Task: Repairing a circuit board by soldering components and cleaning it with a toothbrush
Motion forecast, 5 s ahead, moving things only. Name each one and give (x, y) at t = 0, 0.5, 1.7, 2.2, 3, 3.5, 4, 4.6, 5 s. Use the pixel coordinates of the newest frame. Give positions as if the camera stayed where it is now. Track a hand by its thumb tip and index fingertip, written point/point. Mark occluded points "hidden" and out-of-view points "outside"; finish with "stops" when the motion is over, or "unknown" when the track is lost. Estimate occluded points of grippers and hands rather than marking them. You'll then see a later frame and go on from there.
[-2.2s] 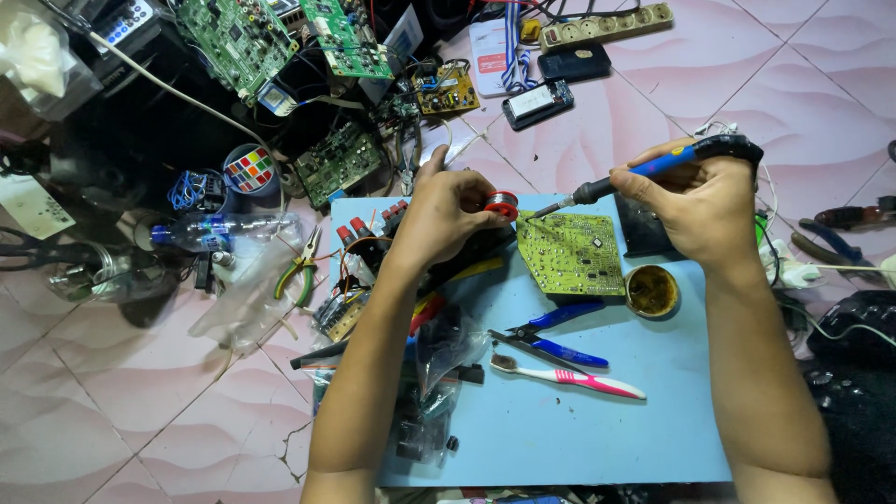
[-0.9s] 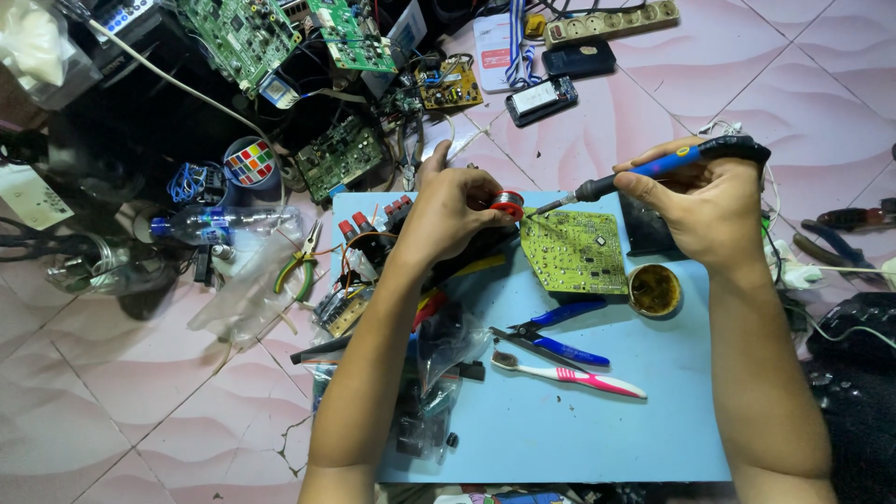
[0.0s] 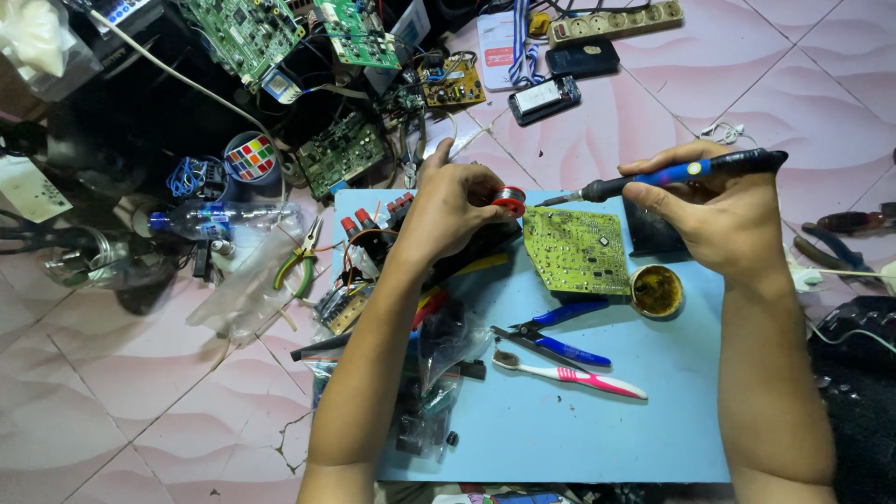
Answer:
right hand: (623, 188)/(642, 168) (624, 201)/(641, 179) (623, 201)/(642, 179) (620, 187)/(648, 169) (621, 184)/(647, 168) (622, 173)/(650, 166) (621, 166)/(644, 168) (629, 161)/(653, 163) (631, 163)/(659, 159)

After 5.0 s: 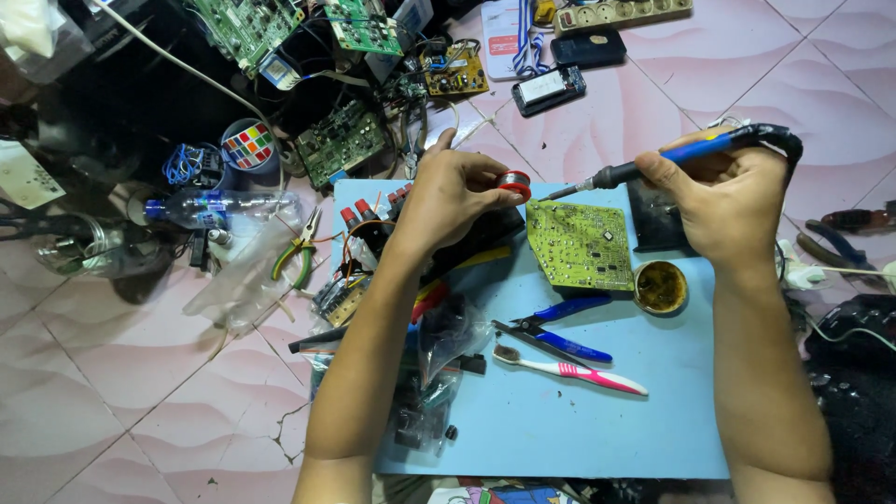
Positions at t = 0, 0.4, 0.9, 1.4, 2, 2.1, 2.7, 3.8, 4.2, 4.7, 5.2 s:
blue and black soldering iron: (666, 158) (671, 165) (672, 166) (664, 169) (661, 171) (660, 171) (660, 174) (661, 187) stops
left hand: (526, 200)/(514, 185) (521, 188)/(514, 160) (514, 182)/(521, 161) stops
right hand: (641, 155)/(670, 152) (646, 172)/(677, 148) (645, 173)/(674, 153) (638, 175)/(661, 158) (634, 177)/(657, 161) (634, 177)/(657, 161) (632, 180)/(657, 163) (631, 201)/(653, 189) (633, 207)/(655, 196) (636, 204)/(657, 193) (627, 206)/(648, 195)

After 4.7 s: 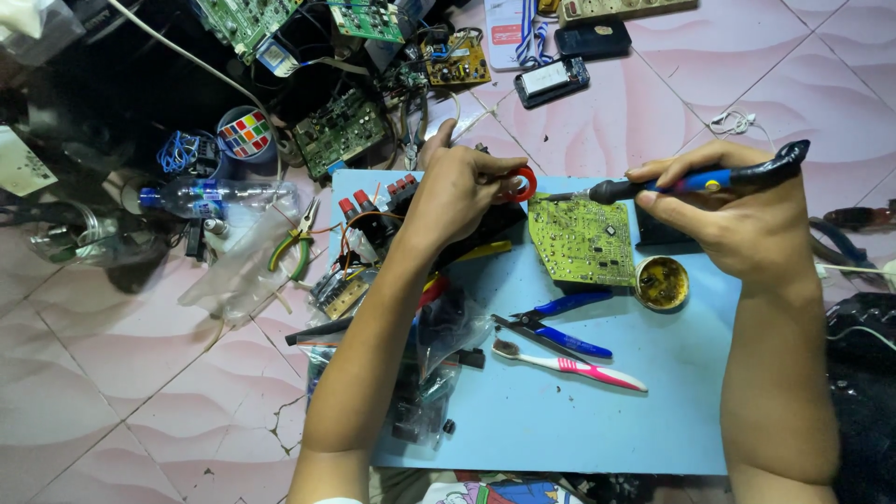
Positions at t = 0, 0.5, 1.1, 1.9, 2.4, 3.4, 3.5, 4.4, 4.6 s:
right hand: (641, 198)/(664, 187) (632, 201)/(654, 189) (634, 199)/(656, 188) (636, 197)/(659, 186) (635, 197)/(657, 186) (632, 198)/(653, 185) (633, 198)/(654, 184) (628, 208)/(643, 199) (627, 208)/(642, 203)

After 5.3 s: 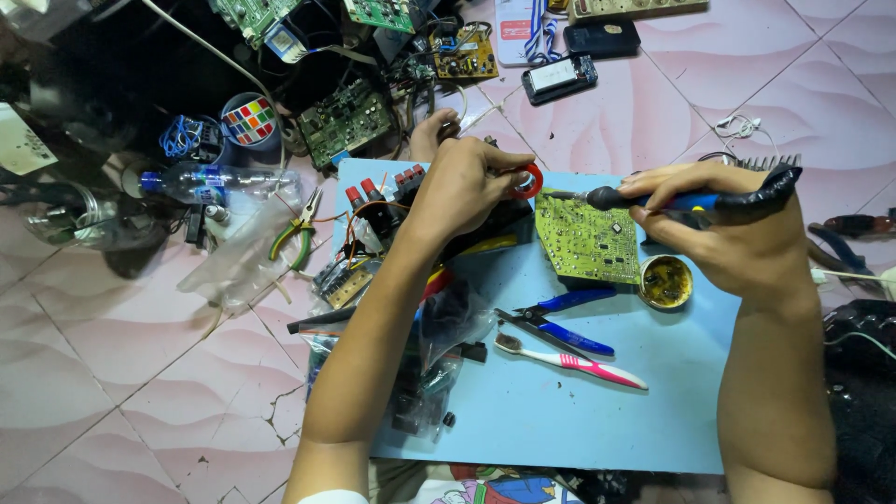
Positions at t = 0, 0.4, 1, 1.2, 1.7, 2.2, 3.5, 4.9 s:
blue and black soldering iron: (672, 202) (672, 206) (675, 205) (677, 204) (706, 181) (710, 156) (686, 150) (683, 149)
left hand: (519, 177)/(532, 159) (518, 175)/(530, 160) (512, 176)/(529, 160) (515, 176)/(530, 160) (519, 171)/(524, 154) (519, 165)/(522, 142) (534, 175)/(537, 160) (525, 178)/(528, 162)
right hand: (632, 211)/(645, 210) (632, 221)/(643, 216) (633, 214)/(646, 216) (637, 215)/(651, 214) (671, 201)/(698, 184) (691, 147)/(729, 140) (655, 141)/(682, 150) (657, 143)/(689, 141)

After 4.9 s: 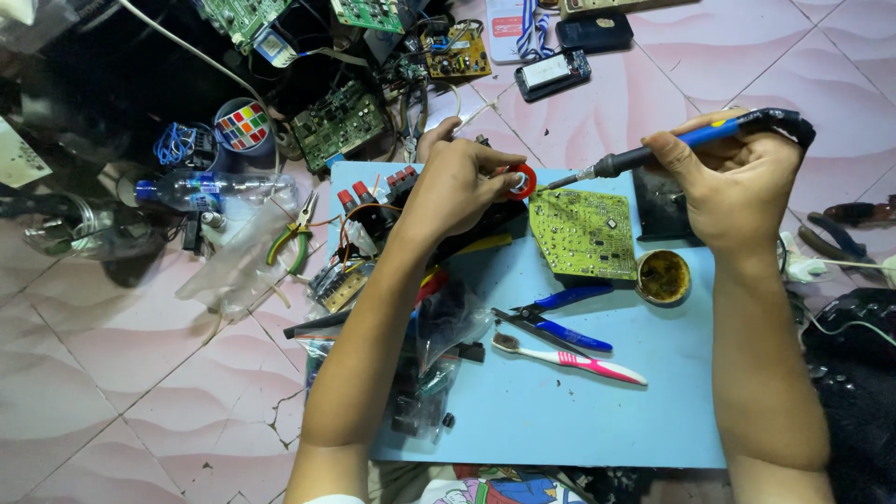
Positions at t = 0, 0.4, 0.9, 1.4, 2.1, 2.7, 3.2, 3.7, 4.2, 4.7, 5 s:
blue and black soldering iron: (675, 143) (673, 142) (668, 146) (670, 146) (671, 148) outside outside (881, 165) (816, 156) stops
red spool of solder wire: (519, 181) (522, 181) (520, 182) (520, 182) (521, 186) (520, 162) (525, 168) (529, 178) (524, 181) (550, 179) (566, 187)
left hand: (518, 176)/(521, 160) (521, 176)/(522, 160) (524, 181)/(520, 163) (524, 179)/(522, 164) (523, 182)/(524, 163) (521, 157)/(529, 135) (526, 166)/(530, 142) (530, 181)/(532, 152) (517, 183)/(530, 148) (545, 186)/(557, 134) (556, 194)/(565, 139)
right hand: (648, 137)/(681, 134) (645, 137)/(674, 136) (640, 140)/(673, 137) (641, 140)/(673, 140) (643, 141)/(677, 139) outside outside (869, 139)/(882, 147) (840, 224)/(856, 226) (592, 210)/(604, 175) (604, 201)/(616, 177)

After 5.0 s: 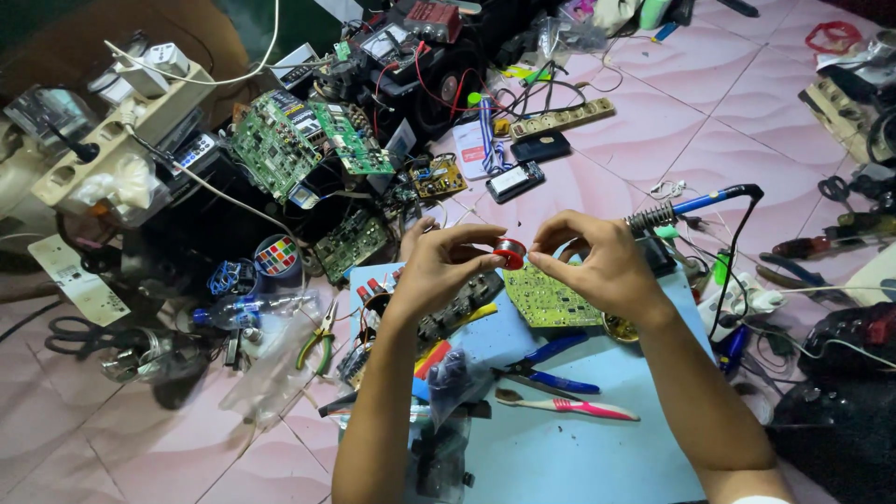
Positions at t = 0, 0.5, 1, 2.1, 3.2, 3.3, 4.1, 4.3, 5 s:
red spool of solder wire: (510, 253) (513, 256) (511, 256) (507, 254) (484, 258) (485, 259) (476, 265) (469, 266) (488, 264)
left hand: (503, 259)/(503, 224) (509, 266)/(511, 233) (509, 270)/(510, 240) (505, 260)/(503, 235) (498, 262)/(506, 255) (498, 265)/(509, 257) (483, 283)/(487, 259) (486, 275)/(487, 261) (499, 270)/(507, 254)
right hand: (532, 257)/(535, 241) (523, 260)/(534, 248) (523, 261)/(535, 251) (522, 258)/(527, 256) (520, 270)/(513, 260) (514, 269)/(512, 264) (530, 276)/(528, 273) (534, 272)/(530, 269) (527, 268)/(520, 266)

